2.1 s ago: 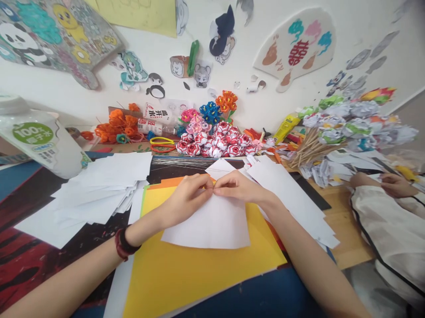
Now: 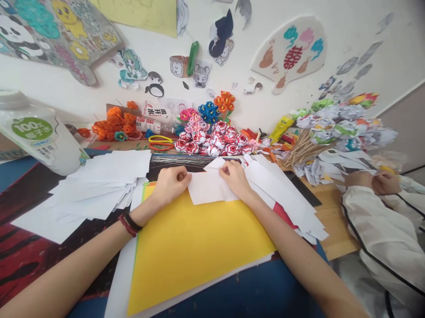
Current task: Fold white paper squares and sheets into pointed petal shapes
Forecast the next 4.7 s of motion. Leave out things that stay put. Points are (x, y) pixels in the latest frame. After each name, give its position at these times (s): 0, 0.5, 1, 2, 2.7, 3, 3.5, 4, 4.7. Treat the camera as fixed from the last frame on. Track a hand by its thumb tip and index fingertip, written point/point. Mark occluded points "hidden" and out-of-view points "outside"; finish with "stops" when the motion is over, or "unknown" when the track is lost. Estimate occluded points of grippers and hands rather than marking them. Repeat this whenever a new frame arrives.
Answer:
white paper sheet: (210, 186) (210, 182) (211, 179) (206, 180) (206, 180) (206, 180) (207, 180) (204, 178) (199, 182)
left hand: (190, 175)/(184, 183) (193, 172)/(184, 180) (191, 171)/(189, 179) (192, 174)/(185, 182) (191, 175)/(183, 183) (190, 176)/(182, 184) (193, 173)/(182, 185) (195, 183)/(183, 191) (188, 182)/(175, 187)
right hand: (222, 169)/(224, 173) (230, 162)/(232, 169) (231, 162)/(234, 171) (224, 170)/(225, 174) stops

